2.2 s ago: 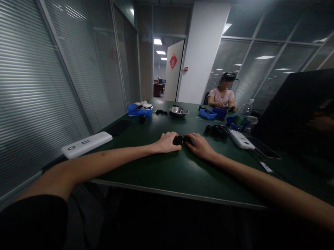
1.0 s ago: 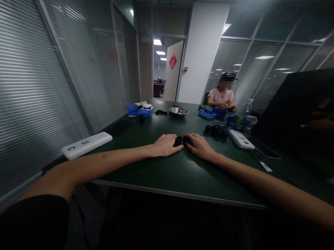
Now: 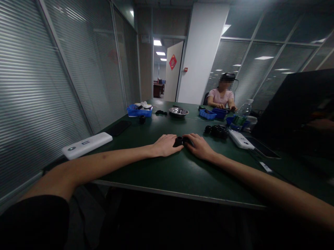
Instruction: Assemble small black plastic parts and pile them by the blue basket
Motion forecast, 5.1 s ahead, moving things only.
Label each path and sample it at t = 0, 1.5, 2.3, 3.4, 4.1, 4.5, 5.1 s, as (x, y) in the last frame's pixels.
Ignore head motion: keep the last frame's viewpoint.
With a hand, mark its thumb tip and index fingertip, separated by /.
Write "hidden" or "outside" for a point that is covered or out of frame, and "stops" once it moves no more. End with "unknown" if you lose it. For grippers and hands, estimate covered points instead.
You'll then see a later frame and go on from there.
small black plastic part: (179, 141) (164, 127) (154, 122) (148, 120) stops
small black plastic part: (208, 130) (208, 130) (208, 130) hidden (206, 131) (187, 138) (177, 144)
left hand: (184, 147)/(179, 138) (167, 132)/(165, 126) (168, 133)/(167, 130) (160, 129)/(159, 127) (160, 130)/(160, 127) (175, 142)/(176, 136) (183, 153)/(182, 146)
right hand: (186, 143)/(182, 137) (185, 146)/(179, 131) (185, 146)/(178, 134) (197, 137)/(193, 128) (205, 131)/(204, 128) (190, 139)/(186, 134) (182, 148)/(180, 142)

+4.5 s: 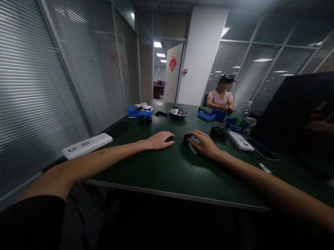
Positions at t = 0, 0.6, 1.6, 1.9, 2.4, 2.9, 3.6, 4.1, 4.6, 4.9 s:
small black plastic part: (187, 140) (177, 145) stops
left hand: (174, 143)/(176, 137) (182, 154)/(181, 147) stops
right hand: (190, 140)/(186, 135) (182, 149)/(180, 143) (184, 149)/(178, 144) (183, 150)/(178, 142) (184, 149)/(177, 144) (186, 150)/(177, 145) (182, 151)/(177, 143) (182, 150)/(177, 144) (185, 152)/(178, 147) (186, 151)/(178, 149)

